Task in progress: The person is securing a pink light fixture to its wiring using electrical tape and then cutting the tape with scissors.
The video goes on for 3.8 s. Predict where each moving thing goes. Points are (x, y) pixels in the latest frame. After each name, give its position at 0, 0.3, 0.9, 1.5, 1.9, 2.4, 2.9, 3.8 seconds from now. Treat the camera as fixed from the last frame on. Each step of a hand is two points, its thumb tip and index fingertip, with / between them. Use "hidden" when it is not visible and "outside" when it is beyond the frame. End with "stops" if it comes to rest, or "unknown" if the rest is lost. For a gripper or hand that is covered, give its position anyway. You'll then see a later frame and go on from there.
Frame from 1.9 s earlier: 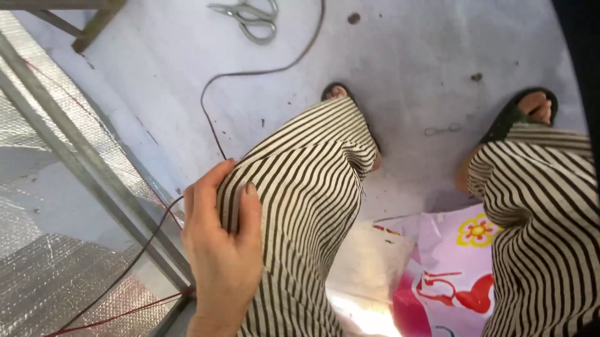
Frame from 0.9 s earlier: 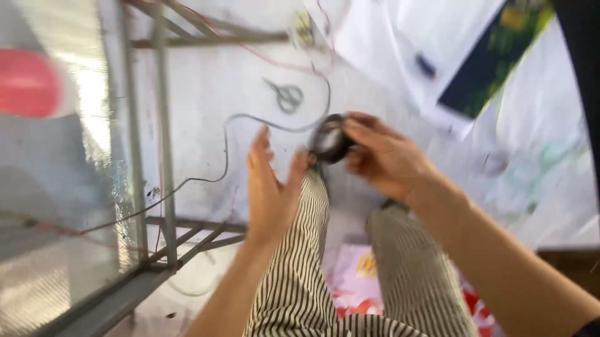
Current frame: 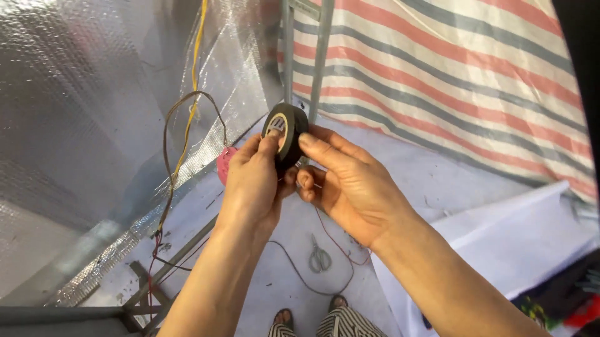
black electrical tape roll: (284, 134) (257, 108) (225, 78) (229, 77) (237, 72) (235, 80) (246, 96) (238, 137)
left hand: (273, 131)/(285, 137) (247, 114)/(261, 116) (212, 86)/(220, 88) (213, 71)/(220, 87) (249, 59)/(244, 62) (244, 74)/(234, 49) (245, 99)/(247, 84) (235, 106)/(244, 109)
right hand: (310, 139)/(295, 132) (279, 107)/(272, 96) (247, 53)/(246, 49) (254, 46)/(252, 52) (269, 50)/(264, 56) (267, 64)/(265, 68) (268, 70)/(267, 72) (236, 62)/(237, 69)

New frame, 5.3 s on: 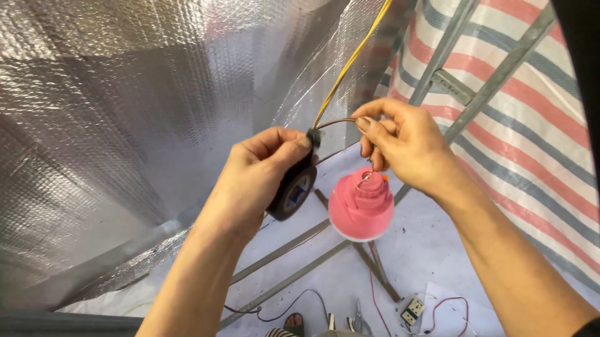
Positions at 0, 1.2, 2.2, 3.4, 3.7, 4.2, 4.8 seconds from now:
black electrical tape roll: (292, 187) (328, 121) (281, 119) (322, 134) (327, 143) (326, 131) (321, 127)
pink light fixture: (361, 206) (351, 188) (314, 174) (365, 140) (372, 137) (368, 135) (368, 142)
brown electrical cord: (334, 122) (320, 202) (265, 217) (271, 214) (272, 226) (275, 212) (280, 209)
left hand: (301, 144)/(309, 149) (367, 65)/(377, 75) (302, 55)/(312, 66) (325, 77)/(338, 87) (344, 85)/(350, 91) (344, 74)/(347, 82) (340, 68)/(346, 71)
right hand: (364, 124)/(355, 121) (397, 77)/(393, 49) (322, 143)/(311, 138) (381, 46)/(366, 67) (399, 42)/(387, 57) (404, 59)/(394, 71) (392, 67)/(382, 79)

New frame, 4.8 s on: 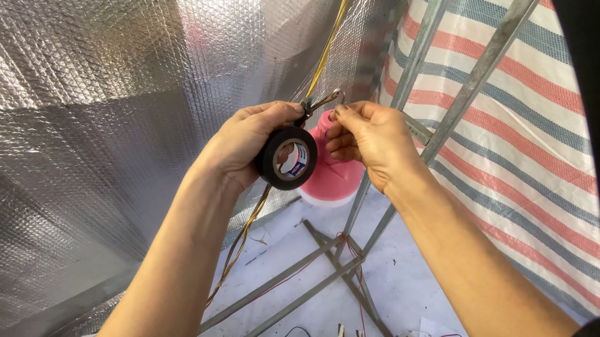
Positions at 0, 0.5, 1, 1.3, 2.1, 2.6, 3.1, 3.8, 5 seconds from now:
black electrical tape roll: (287, 158) (286, 159) (278, 160) (279, 161) (281, 172) (274, 172) (245, 159) (268, 155) (276, 110)
pink light fixture: (332, 168) (322, 177) (312, 188) (294, 201) (323, 165) (321, 173) (307, 197) (313, 154) (311, 153)
brown electrical cord: (249, 223) (254, 221) (250, 223) (250, 227) (249, 229) (247, 231) (231, 213) (248, 208) (261, 171)
left hand: (297, 110)/(304, 112) (290, 112)/(301, 113) (285, 110)/(292, 118) (287, 112)/(293, 122) (295, 121)/(302, 123) (288, 119)/(294, 125) (255, 106)/(263, 111) (269, 104)/(277, 110) (282, 61)/(292, 73)
right hand: (342, 107)/(336, 116) (326, 120)/(327, 126) (313, 137)/(314, 147) (312, 150)/(299, 130) (323, 95)/(313, 99) (323, 116)/(315, 114) (306, 129)/(296, 125) (305, 74)/(295, 72) (310, 73)/(324, 58)

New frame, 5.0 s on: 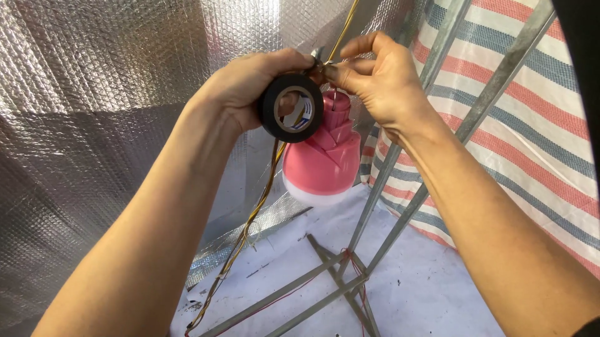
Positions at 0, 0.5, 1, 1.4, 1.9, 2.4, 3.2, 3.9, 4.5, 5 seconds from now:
black electrical tape roll: (292, 108) (294, 97) (280, 107) (290, 104) (285, 110) (292, 150) (283, 128) (284, 132) (281, 136) (260, 153)
brown electrical cord: (272, 168) (272, 160) (274, 166) (275, 165) (274, 169) (272, 193) (278, 178) (280, 184) (280, 187) (288, 130)
left hand: (302, 58)/(310, 71) (293, 47)/(304, 60) (292, 56)/(303, 71) (295, 54)/(302, 69) (296, 60)/(302, 75) (303, 101)/(306, 101) (299, 84)/(304, 88) (293, 81)/(300, 97) (289, 82)/(300, 97) (262, 101)/(274, 109)
right hand: (328, 73)/(344, 58) (329, 75)/(323, 58) (332, 76)/(327, 63) (331, 79)/(330, 69) (332, 81)/(330, 64) (343, 77)/(338, 65) (336, 81)/(331, 69) (338, 81)/(332, 62) (334, 89)/(321, 65) (333, 87)/(321, 64)

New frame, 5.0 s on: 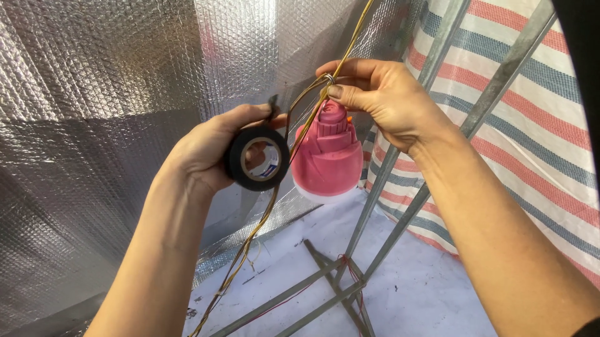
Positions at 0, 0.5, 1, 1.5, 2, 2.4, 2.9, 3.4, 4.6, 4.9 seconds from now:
black electrical tape roll: (258, 158) (249, 178) (248, 192) (212, 228) (204, 252) (208, 243) (206, 248) (201, 237) (276, 76) (277, 74)
brown electrical cord: (287, 136) (286, 149) (285, 149) (282, 152) (277, 164) (283, 165) (288, 166) (281, 167) (303, 105) (304, 106)
left hand: (261, 107)/(273, 115) (238, 132)/(252, 131) (219, 158)/(239, 156) (218, 197)/(212, 190) (230, 255)/(222, 239) (238, 257)/(235, 251) (238, 262)/(236, 257) (224, 246)/(224, 232) (308, 107)/(305, 103) (313, 118)/(300, 111)
right hand: (332, 94)/(321, 71) (334, 90)/(325, 67) (333, 92)/(324, 71) (330, 94)/(321, 73) (329, 91)/(320, 71) (332, 96)/(324, 75) (333, 97)/(323, 77) (329, 100)/(317, 77) (325, 96)/(308, 82) (327, 93)/(311, 83)

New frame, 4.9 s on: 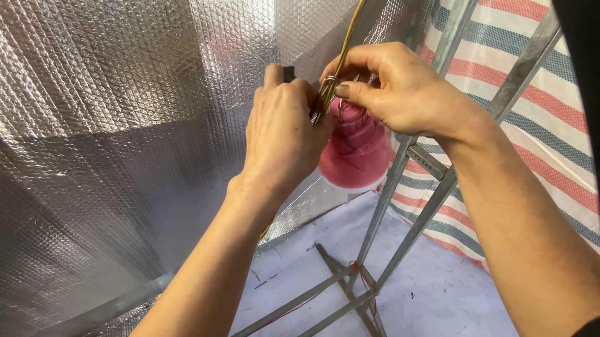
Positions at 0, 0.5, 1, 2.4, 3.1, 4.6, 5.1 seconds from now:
black electrical tape roll: (289, 75) (295, 66) (289, 65) (297, 60) (291, 63) (306, 58) (298, 80)
pink light fixture: (354, 147) (339, 156) (330, 149) (339, 159) (341, 163) (347, 168) (354, 162)
brown electrical cord: (318, 105) (319, 87) (276, 181) (287, 165) (291, 168) (298, 176) (298, 178)
left hand: (327, 116)/(314, 110) (321, 95)/(311, 100) (316, 92)/(313, 97) (337, 78)/(334, 88) (339, 93)/(337, 92) (337, 97)/(333, 93) (332, 95)/(336, 84)
right hand: (341, 90)/(324, 82) (333, 95)/(318, 81) (330, 95)/(321, 81) (320, 107)/(327, 100) (327, 111)/(326, 103) (343, 116)/(335, 107) (345, 106)/(340, 100)

